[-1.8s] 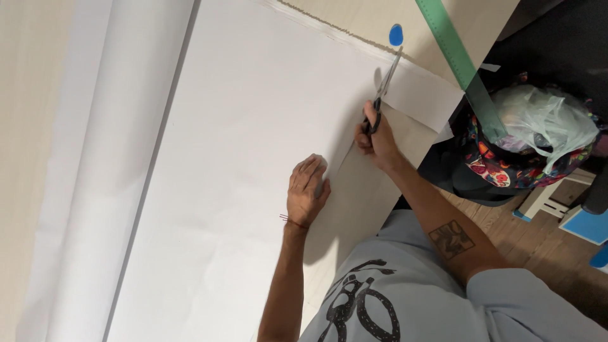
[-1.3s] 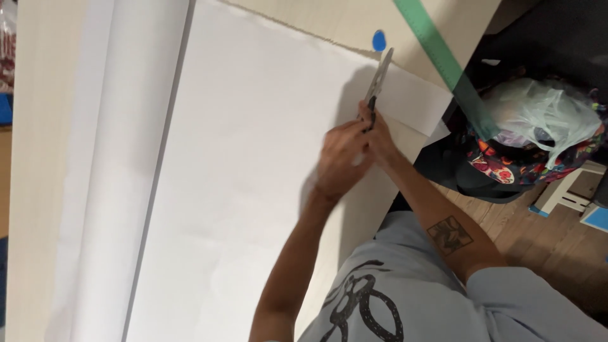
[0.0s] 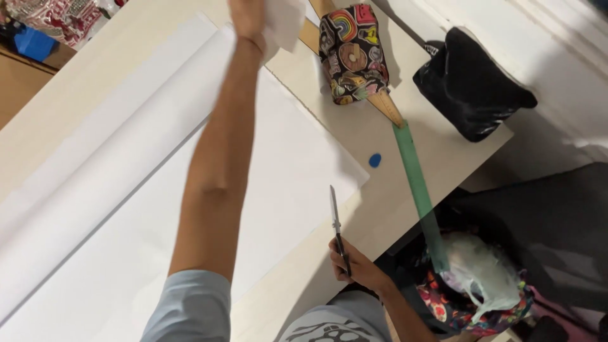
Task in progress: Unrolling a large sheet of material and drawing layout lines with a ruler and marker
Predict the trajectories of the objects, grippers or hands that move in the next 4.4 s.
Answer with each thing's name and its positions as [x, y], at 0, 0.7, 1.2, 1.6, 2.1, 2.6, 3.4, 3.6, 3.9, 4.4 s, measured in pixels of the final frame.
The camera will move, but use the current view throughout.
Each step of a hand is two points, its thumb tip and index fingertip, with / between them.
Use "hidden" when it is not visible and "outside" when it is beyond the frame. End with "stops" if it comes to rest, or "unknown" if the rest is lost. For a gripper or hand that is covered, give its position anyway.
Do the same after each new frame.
black-handled scissors: [338, 233] [335, 173] [293, 155] [295, 167] stops
green plastic ruler: [421, 197] [421, 197] [421, 197] [421, 197] [421, 197] [398, 181] [368, 197] [317, 183] [240, 227] outside
blue tailor's chalk: [375, 161] [375, 161] [375, 161] [375, 161] [375, 161] [375, 161] [375, 161] [375, 161] [370, 150] [347, 180]
right hand: [331, 252]/[336, 258] [340, 195]/[344, 183] [311, 159]/[315, 151] [323, 161]/[325, 148] [325, 199]/[329, 194] [391, 177]/[398, 170] [383, 177]/[389, 162] [378, 157]/[367, 146] [368, 158]/[360, 148] [343, 175]/[338, 166]

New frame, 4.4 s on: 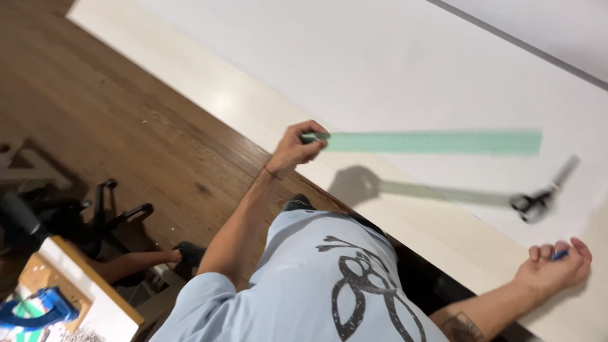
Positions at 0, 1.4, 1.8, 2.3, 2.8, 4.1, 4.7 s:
green plastic ruler: [423, 143] [201, 15] outside outside outside outside outside
blue tailor's chalk: [560, 255] [281, 59] hidden hidden hidden hidden [190, 65]
left hand: [326, 143]/[325, 138] [179, 16]/[165, 4] outside outside outside [156, 7]/outside outside
right hand: [564, 249]/[573, 242] [273, 55]/[277, 41] [242, 45]/[249, 32] [246, 42]/[252, 29] [244, 45]/[247, 32] outside [181, 66]/[185, 69]

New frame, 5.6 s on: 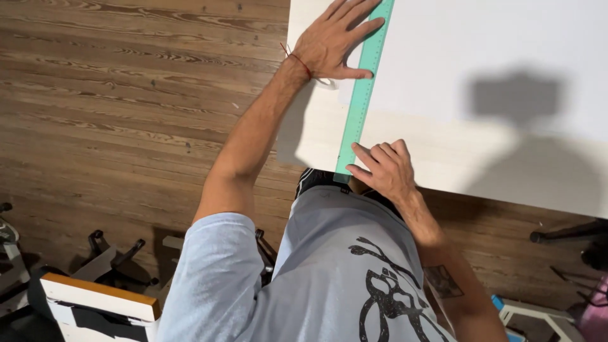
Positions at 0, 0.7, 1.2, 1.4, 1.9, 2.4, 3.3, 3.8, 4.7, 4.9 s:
green plastic ruler: [362, 87] [364, 92] [362, 94] [362, 95] [365, 86] [359, 83] [359, 85] [360, 88] [469, 121] [478, 119]
blue tailor's chalk: hidden hidden hidden hidden [433, 54] outside outside outside [485, 143] [476, 166]
left hand: [373, 81]/[382, 21] [371, 85]/[379, 28] [371, 88]/[380, 27] [371, 88]/[379, 26] [370, 89]/[380, 28] [366, 88]/[375, 27] [370, 91]/[369, 28] [368, 91]/[370, 28] [479, 116]/[500, 53] [489, 114]/[508, 53]
right hand: [345, 164]/[354, 147] [343, 170]/[360, 158] [341, 171]/[360, 158] [342, 172]/[360, 158] [427, 54]/[436, 36] outside outside outside [478, 142]/[479, 137] [473, 159]/[471, 155]

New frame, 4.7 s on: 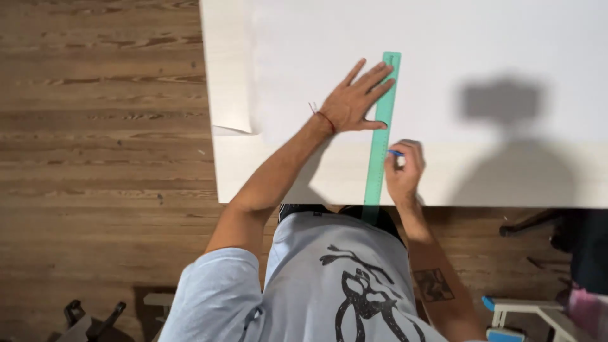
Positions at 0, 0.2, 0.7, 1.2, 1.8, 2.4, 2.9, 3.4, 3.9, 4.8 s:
green plastic ruler: [381, 136] [385, 134] [382, 133] [374, 131] [377, 132] [376, 133] [376, 124] [374, 127] stops
blue tailor's chalk: [396, 153] [393, 174] hidden hidden hidden hidden [416, 116] [395, 49] [383, 50] [429, 52]
left hand: [386, 131]/[390, 78] [391, 128]/[394, 78] [387, 125]/[391, 78] [375, 136]/[373, 81] [378, 127]/[378, 82] [380, 138]/[381, 86] [378, 139]/[381, 86] stops
right hand: [392, 152]/[389, 149] [390, 168]/[386, 165] [381, 177]/[377, 170] [383, 183]/[378, 180] [387, 178]/[383, 177] [388, 176]/[383, 177] [415, 117]/[413, 119] [395, 48]/[392, 47] [388, 48]/[384, 48] [426, 53]/[422, 50]

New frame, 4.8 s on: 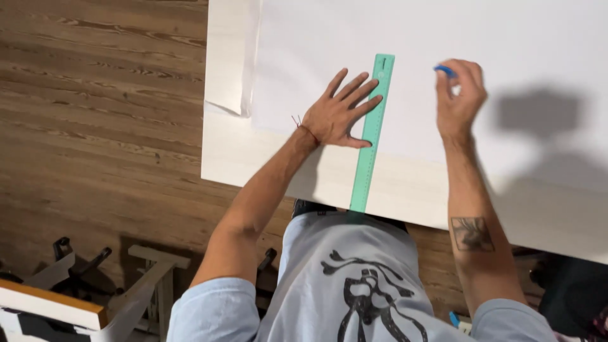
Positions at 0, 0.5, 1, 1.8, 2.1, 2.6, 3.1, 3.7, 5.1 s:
green plastic ruler: [371, 138] [370, 148] [485, 170] [496, 161] [496, 161] [497, 163] [498, 161] [496, 160] outside
blue tailor's chalk: [444, 69] [455, 173] [473, 218] [474, 215] [474, 215] [565, 92] [543, 77] [539, 77] outside
left hand: [370, 148]/[384, 94] [376, 153]/[372, 107] [483, 185]/[499, 129] [494, 179]/[516, 131] [497, 178]/[516, 129] [495, 178]/[519, 129] [495, 177]/[518, 129] [496, 179]/[511, 128] outside
right hand: [440, 69]/[436, 66] [451, 169]/[453, 167] [472, 218]/[470, 212] [478, 214]/[474, 210] [477, 214]/[474, 207] [567, 96]/[561, 92] [549, 78]/[545, 74] [554, 74]/[542, 75] outside

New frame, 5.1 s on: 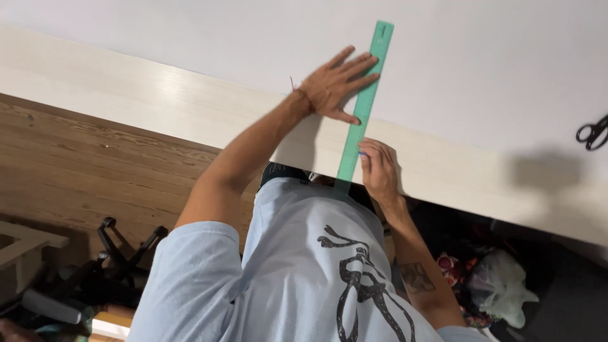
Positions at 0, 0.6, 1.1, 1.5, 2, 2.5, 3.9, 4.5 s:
green plastic ruler: [364, 107] [368, 100] [365, 104] [365, 103] [365, 101] [360, 103] [450, 130] [453, 127]
blue tailor's chalk: [363, 153] [362, 154] [399, 102] [400, 24] [399, 24] [396, 25] [455, 171] [444, 180]
left hand: [357, 127]/[379, 76] [362, 126]/[383, 74] [360, 126]/[382, 75] [360, 124]/[380, 74] [361, 125]/[380, 73] [359, 125]/[370, 72] [448, 149]/[463, 98] [450, 150]/[469, 99]
right hand: [364, 156]/[361, 151] [364, 157]/[359, 149] [400, 102]/[396, 103] [403, 22]/[399, 22] [403, 23]/[399, 24] [405, 25]/[397, 21] [458, 173]/[450, 166] [446, 180]/[440, 173]

